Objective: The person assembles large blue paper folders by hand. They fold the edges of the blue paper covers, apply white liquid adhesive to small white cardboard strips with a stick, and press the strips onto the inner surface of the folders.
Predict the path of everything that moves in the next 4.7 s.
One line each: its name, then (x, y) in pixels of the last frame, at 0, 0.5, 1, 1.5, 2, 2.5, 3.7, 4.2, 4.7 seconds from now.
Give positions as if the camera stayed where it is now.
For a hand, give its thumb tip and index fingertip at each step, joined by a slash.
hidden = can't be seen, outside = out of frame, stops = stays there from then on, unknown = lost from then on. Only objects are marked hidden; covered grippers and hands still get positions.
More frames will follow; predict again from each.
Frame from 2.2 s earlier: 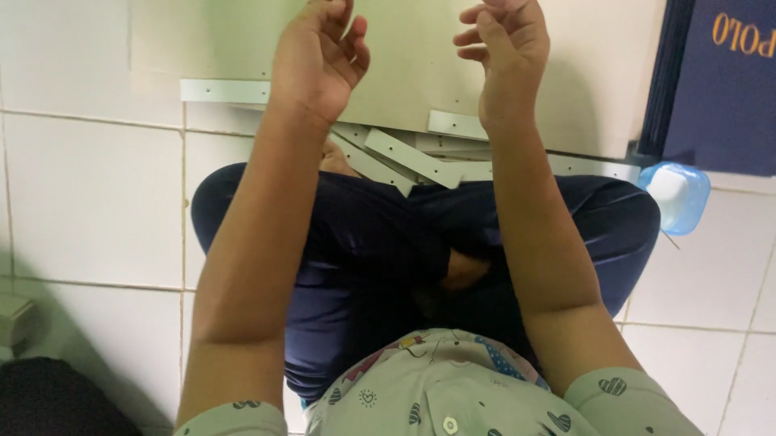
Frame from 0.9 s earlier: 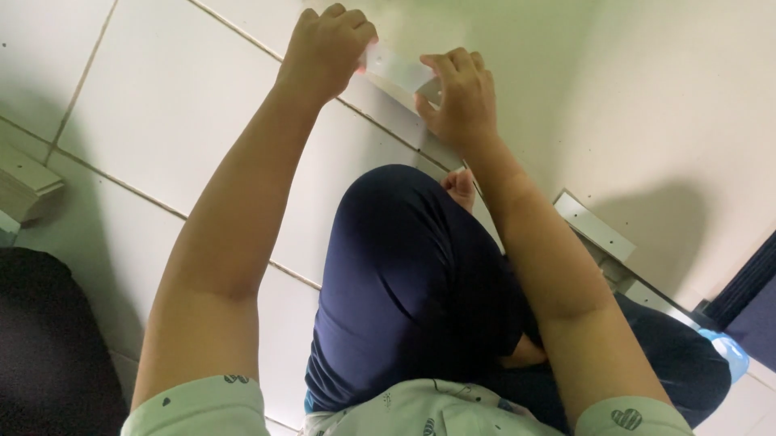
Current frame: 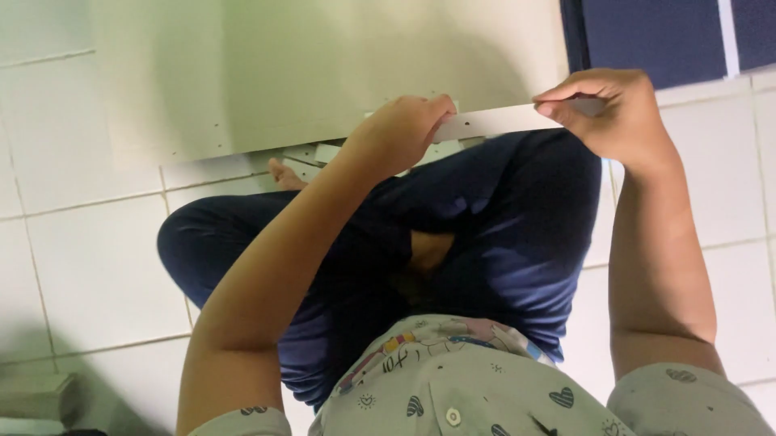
white cardboard strip with two holes: (497, 121) (562, 185) (578, 181) (576, 180) (575, 181) (570, 185) (569, 180) stops
thin glue applicator stick: (626, 150) (626, 150) (626, 150) (628, 149) (630, 149) (626, 125) (642, 98) (646, 98) (640, 94)
left hand: (434, 120)/(440, 125) (526, 167)/(522, 170) (524, 164)/(526, 167) (526, 164)/(527, 167) (530, 161)/(531, 165) stops
right hand: (539, 106)/(540, 101) (593, 181)/(599, 170) (656, 167)/(647, 169) (634, 163)/(639, 159) (625, 162)/(633, 155) (625, 131)/(623, 131) (669, 97)/(659, 111) (670, 99)/(658, 113) (648, 89)/(643, 106)

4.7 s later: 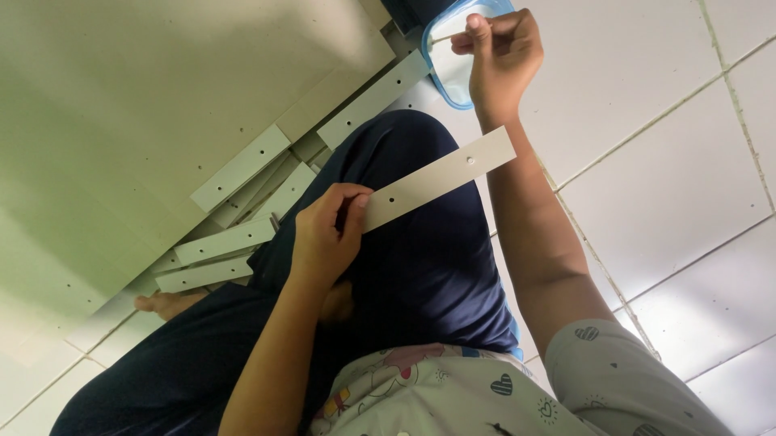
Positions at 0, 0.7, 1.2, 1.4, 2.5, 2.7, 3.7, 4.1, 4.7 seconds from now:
thin glue applicator stick: (462, 36) (554, 64) (450, 194) (456, 189) (467, 193) (473, 194) (490, 177) (461, 208) (475, 195)
left hand: (363, 200)/(370, 195) (370, 207)/(371, 199) (381, 215)/(384, 207) stops
right hand: (474, 15)/(485, 32) (642, 34)/(622, 54) (464, 183)/(482, 179) (461, 179)/(482, 180) (478, 188)/(500, 190) (479, 195)/(500, 195) (486, 180)/(513, 184) (450, 242)/(491, 243) (477, 195)/(515, 203)

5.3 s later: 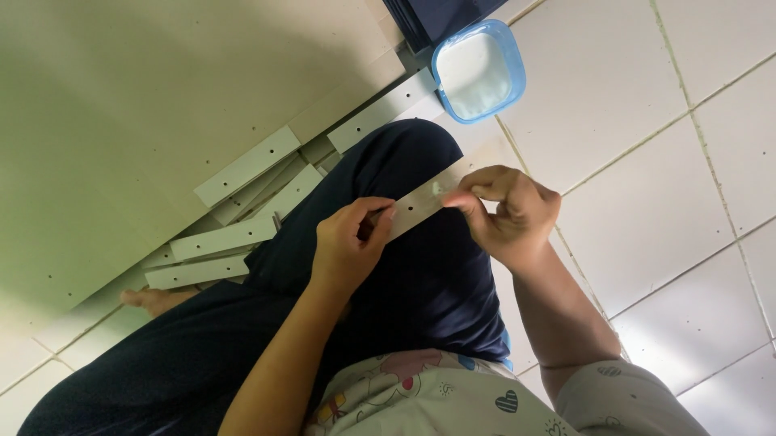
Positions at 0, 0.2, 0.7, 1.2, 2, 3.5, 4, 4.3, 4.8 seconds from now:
thin glue applicator stick: (464, 193) (465, 185) (460, 196) (459, 203) (463, 210) (479, 180) (486, 185) (444, 208) (501, 166)
right hand: (441, 193)/(480, 200) (458, 172)/(495, 183) (451, 194)/(487, 199) (448, 203)/(485, 212) (457, 211)/(490, 216) (481, 172)/(511, 188) (481, 173)/(515, 194) (432, 204)/(466, 213) (514, 144)/(537, 169)

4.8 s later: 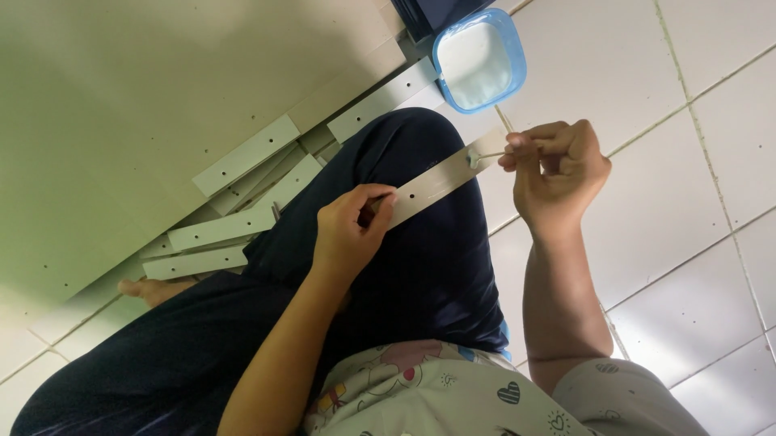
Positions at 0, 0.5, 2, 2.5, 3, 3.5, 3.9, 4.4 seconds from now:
thin glue applicator stick: (503, 154) (474, 176) (493, 151) (508, 150) (486, 166) (511, 87) (495, 96) (503, 96)
right hand: (517, 131)/(539, 157) (479, 159)/(511, 173) (487, 131)/(517, 154) (517, 123)/(541, 154) (497, 142)/(523, 164) (530, 83)/(538, 98) (487, 101)/(514, 104) (505, 129)/(510, 122)

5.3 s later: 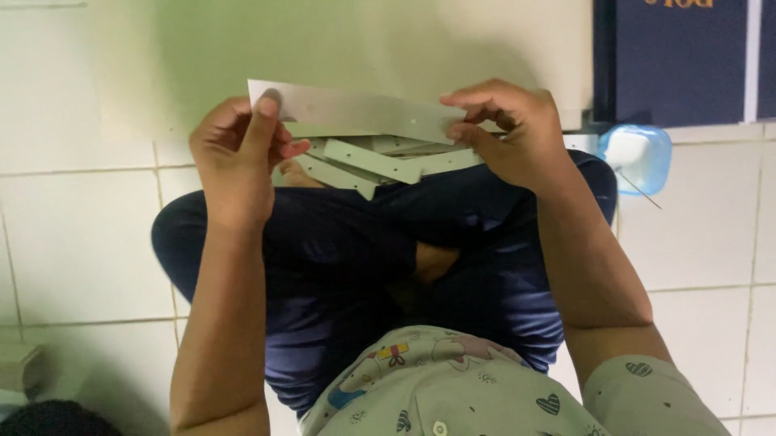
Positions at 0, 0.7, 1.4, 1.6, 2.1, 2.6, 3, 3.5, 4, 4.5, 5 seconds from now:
white cardboard strip with two holes: (361, 113) (183, 99) (203, 124) stops
left hand: (270, 96)/(278, 109) (114, 105)/(120, 110) (154, 130)/(156, 132) (156, 130)/(157, 132) (152, 128)/(153, 129) (153, 128)/(151, 136) (160, 127)/(166, 139) (162, 126)/(169, 134) (161, 124)/(165, 134) (158, 125)/(166, 133) (166, 126)/(179, 133)
right hand: (444, 129)/(447, 100) (246, 114)/(238, 78) (242, 135)/(242, 113) (242, 136)/(242, 113) (238, 135)/(239, 109) stops

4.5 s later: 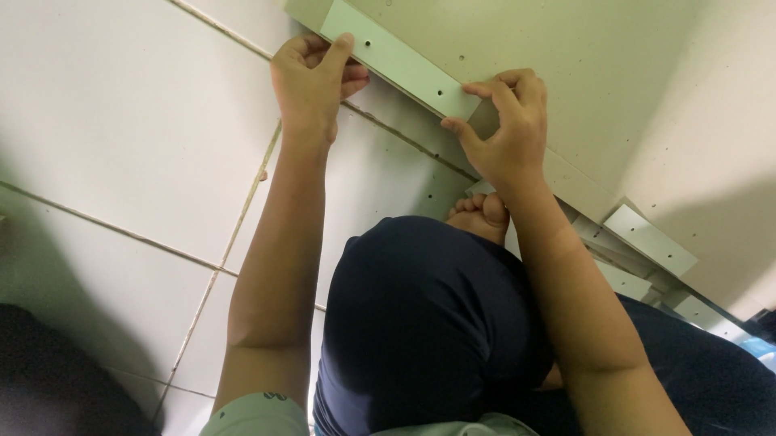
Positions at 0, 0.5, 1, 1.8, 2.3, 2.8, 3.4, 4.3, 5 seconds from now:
left hand: (346, 34)/(342, 45) (354, 41)/(361, 58) (350, 40)/(357, 58) (368, 29)/(347, 74) (364, 32)/(349, 74) (351, 29)/(348, 85) (341, 28)/(344, 81) (335, 28)/(343, 84) (342, 28)/(345, 82)
right hand: (440, 116)/(467, 89) (438, 113)/(466, 89) (434, 111)/(464, 90) (403, 120)/(393, 121) (428, 84)/(404, 87) (430, 95)/(394, 94) (445, 98)/(407, 91) stops

